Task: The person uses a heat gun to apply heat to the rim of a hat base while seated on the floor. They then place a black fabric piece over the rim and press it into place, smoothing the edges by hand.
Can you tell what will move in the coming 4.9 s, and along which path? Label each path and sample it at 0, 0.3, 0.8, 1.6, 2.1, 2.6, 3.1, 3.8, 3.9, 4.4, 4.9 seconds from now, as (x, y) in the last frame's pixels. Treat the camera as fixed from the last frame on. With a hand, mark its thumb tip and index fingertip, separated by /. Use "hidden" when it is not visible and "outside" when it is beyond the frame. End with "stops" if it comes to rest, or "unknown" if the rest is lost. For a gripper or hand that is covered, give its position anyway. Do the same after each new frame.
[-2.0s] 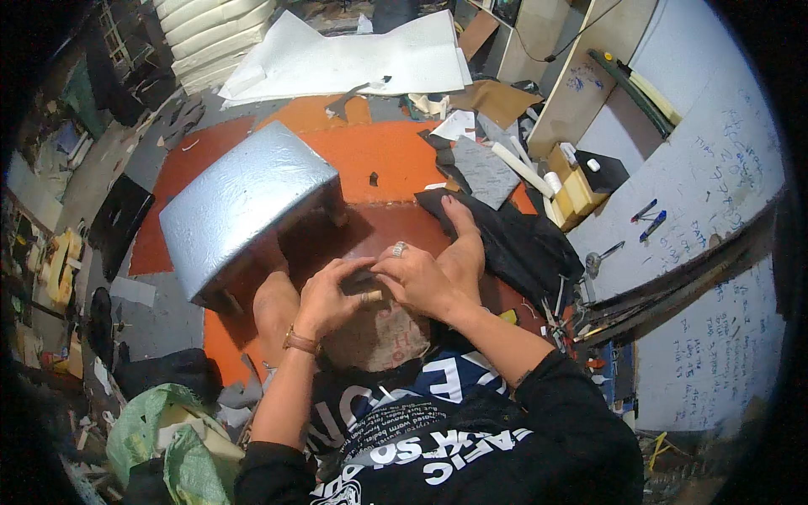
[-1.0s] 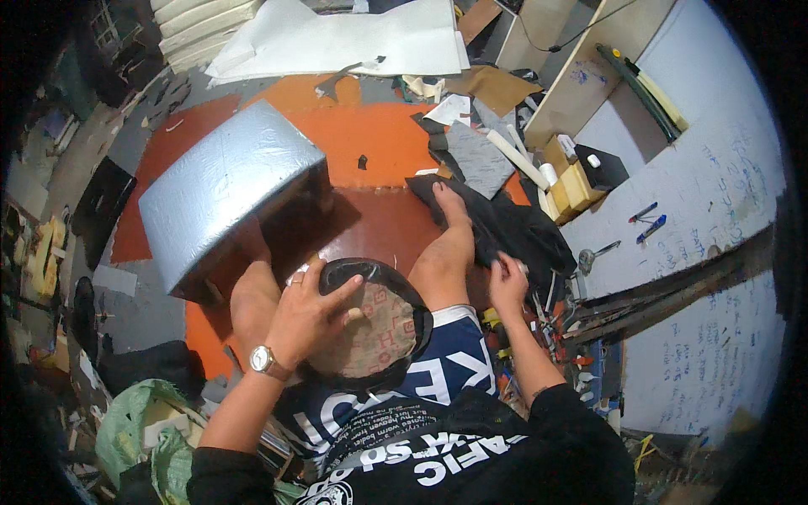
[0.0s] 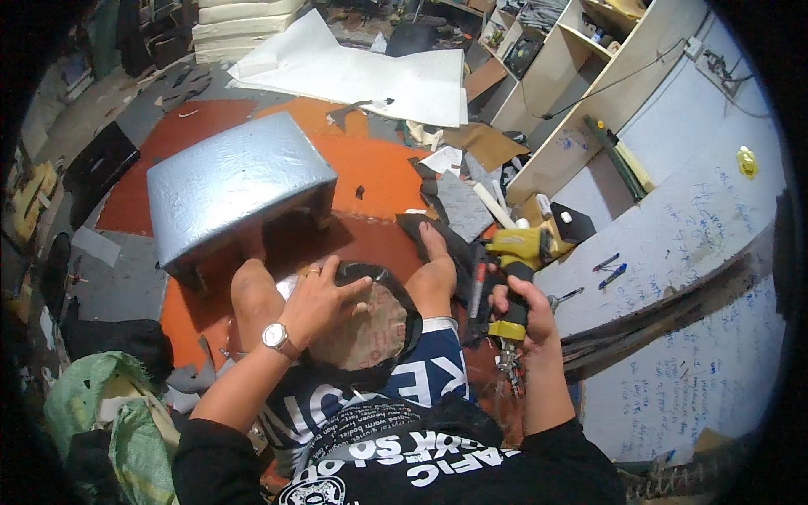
round wooden base with black leather rim: (357, 324) (356, 322) (352, 326) (370, 319) (369, 334) (364, 345) (366, 343) (366, 343) (366, 342) (363, 344) (356, 345)
yellow pneumatic staple gun: (514, 268) (401, 288) (365, 286) (468, 348) hidden hidden hidden hidden hidden hidden hidden
left hand: (358, 309)/(369, 284) (361, 304)/(370, 279) (358, 302)/(365, 282) (346, 317)/(313, 273) (340, 336)/(319, 285) (336, 348)/(327, 303) (336, 346)/(324, 298) (331, 351)/(324, 302) (331, 350)/(325, 302) (335, 337)/(329, 301) (331, 309)/(321, 300)
right hand: (511, 279)/(492, 282) (417, 270)/(401, 279) (374, 280)/(370, 285) (456, 364)/(465, 346) (448, 291)/(447, 281) (346, 334)/(335, 310) (353, 332)/(334, 312) (345, 322)/(337, 298) (347, 321)/(336, 300) (359, 327)/(344, 312) (373, 323)/(362, 311)

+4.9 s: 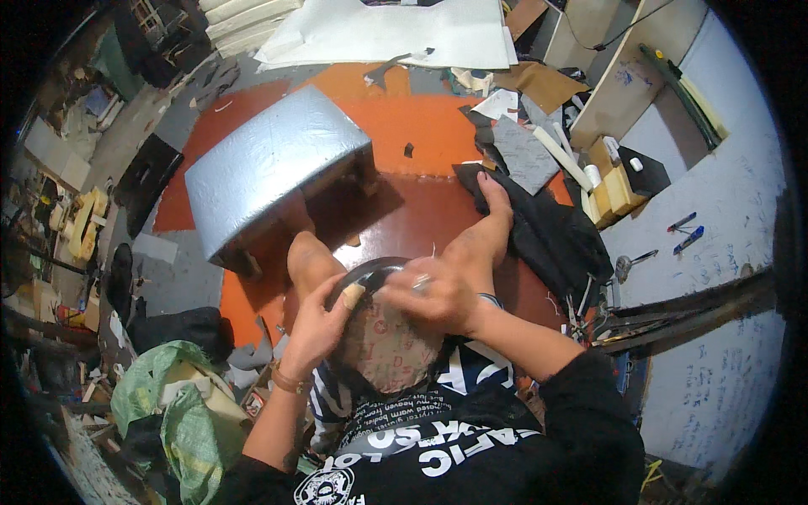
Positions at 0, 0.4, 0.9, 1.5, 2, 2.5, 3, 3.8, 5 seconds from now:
yellow pneumatic staple gun: hidden hidden hidden (503, 295) (423, 305) (415, 303) (429, 328) (412, 316) (403, 329)
left hand: (357, 290)/(352, 279) (364, 305)/(349, 284) (370, 308)/(350, 284) (374, 308)/(348, 284) (368, 309)/(347, 288) (365, 315)/(338, 286) (328, 291)/(340, 281) (351, 327)/(336, 281) (358, 337)/(341, 280)
right hand: (405, 302)/(390, 291) (501, 357)/(508, 353) (499, 354)/(508, 350) (492, 338)/(490, 299) (423, 349)/(412, 322) (418, 343)/(407, 316) (431, 363)/(421, 340) (415, 357)/(400, 330) (415, 364)/(402, 337)

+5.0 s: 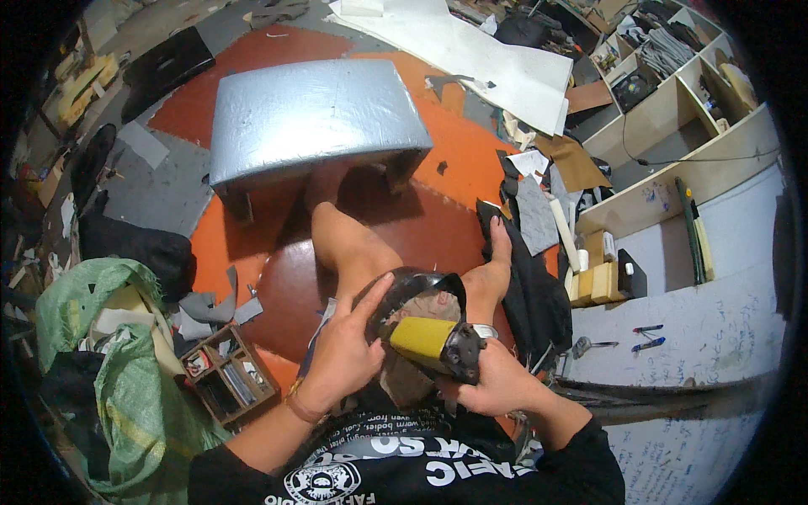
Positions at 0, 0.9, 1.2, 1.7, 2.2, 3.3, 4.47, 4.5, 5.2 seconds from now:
round wooden base with black leather rim: (412, 338) (424, 337) (424, 339) (419, 343) (419, 342) (429, 342) (410, 348) stops
yellow pneumatic staple gun: (437, 347) (488, 360) hidden hidden hidden (547, 327) (460, 334) (461, 329) (453, 330)
left hand: (379, 340)/(387, 277) (405, 341)/(394, 260) (400, 348)/(382, 270) (399, 349)/(391, 275) (394, 348)/(404, 300) (401, 345)/(409, 303) (380, 352)/(383, 288) (380, 351)/(382, 290) (376, 362)/(391, 323)
right hand: (441, 384)/(431, 354) (479, 373)/(488, 364) (503, 326)/(505, 322) (404, 307)/(396, 287) (453, 314)/(447, 303) (530, 352)/(530, 331) (453, 370)/(441, 336) stops

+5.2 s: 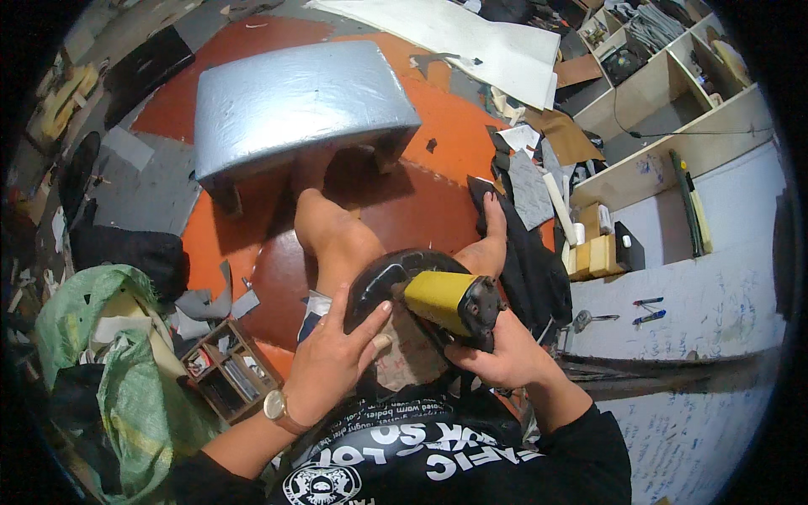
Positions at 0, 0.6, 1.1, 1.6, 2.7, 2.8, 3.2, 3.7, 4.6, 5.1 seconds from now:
round wooden base with black leather rim: (407, 328) (414, 324) (426, 323) (422, 323) (416, 326) (419, 324) (418, 318) (416, 315) (443, 333) (432, 325)
yellow pneumatic staple gun: (452, 309) (440, 319) (461, 332) (455, 338) (446, 294) (466, 287) (507, 324) hidden hidden hidden
left hand: (376, 347)/(388, 306) (373, 346)/(384, 311) (398, 334)/(412, 242) (391, 331)/(403, 277) (382, 329)/(394, 289) (384, 329)/(392, 278) (393, 372)/(332, 311) (363, 323)/(351, 302) (424, 344)/(424, 264) (407, 328)/(421, 275)
right hand: (450, 354)/(435, 319) (444, 361)/(431, 328) (446, 367)/(438, 344) (445, 375)/(436, 353) (439, 337)/(430, 308) (456, 327)/(447, 296) (495, 334)/(498, 329) (472, 330)/(463, 325) (439, 323)/(433, 270) (432, 309)/(421, 291)

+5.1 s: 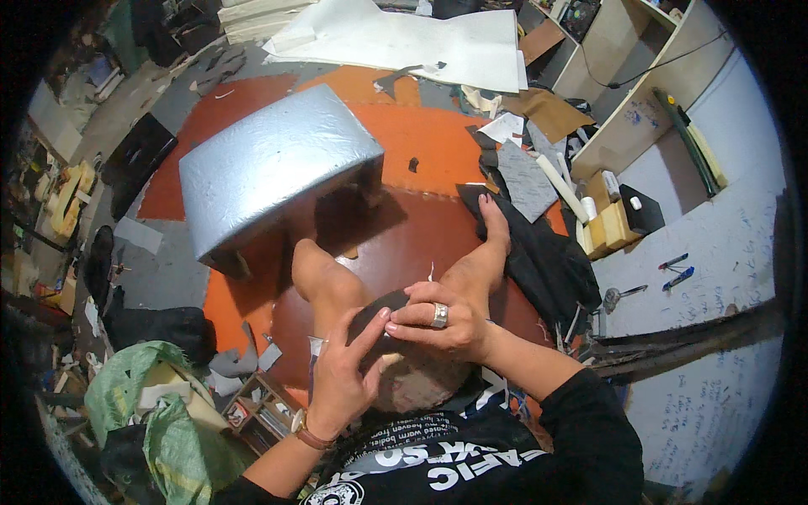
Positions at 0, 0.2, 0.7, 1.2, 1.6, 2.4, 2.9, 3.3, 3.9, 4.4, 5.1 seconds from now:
yellow pneumatic staple gun: hidden hidden hidden (520, 346) (439, 319) (414, 392) (413, 408) (413, 408) (417, 406) (469, 315) (445, 302)
left hand: (391, 360)/(386, 310) (382, 354)/(379, 313) (382, 352)/(380, 313) (390, 354)/(387, 317) (388, 354)/(384, 321) (369, 338)/(343, 289) (395, 342)/(385, 283) (386, 348)/(392, 294) (392, 346)/(400, 309) (396, 342)/(404, 309) (398, 347)/(406, 314)
right hand: (409, 339)/(388, 326) (419, 331)/(401, 321) (487, 380)/(495, 379) (513, 361)/(512, 361) (446, 356)/(434, 336) (424, 427)/(425, 365) (408, 319)/(406, 288) (407, 325)/(397, 307) (429, 442)/(418, 383) (470, 345)/(460, 331) (450, 338)/(447, 321)

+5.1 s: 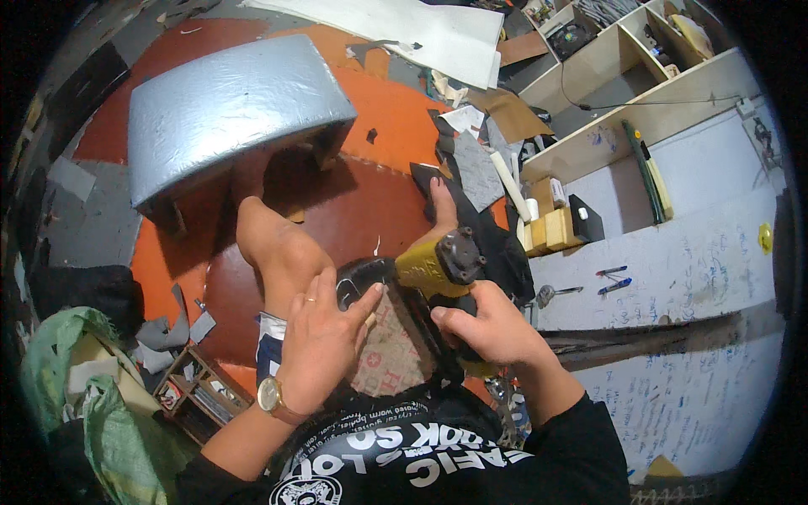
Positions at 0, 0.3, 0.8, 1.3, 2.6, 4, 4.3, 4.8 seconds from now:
round wooden base with black leather rim: (391, 335) (391, 335) (387, 333) (385, 334) (369, 329) (364, 340) (367, 337) (369, 336)
yellow pneumatic staple gun: (442, 278) (442, 282) (439, 317) (438, 315) hidden hidden hidden hidden
left hand: (365, 322)/(378, 287) (364, 324)/(378, 291) (357, 326)/(357, 257) (354, 333)/(362, 290) (359, 319)/(343, 242) (337, 341)/(343, 292) (335, 341)/(344, 294) (342, 337)/(353, 292)
right hand: (436, 315)/(426, 298) (434, 318)/(425, 299) (429, 352)/(416, 324) (429, 352)/(416, 327) (427, 338)/(431, 333) (403, 288)/(401, 275) (421, 357)/(428, 355) (412, 359)/(418, 353)

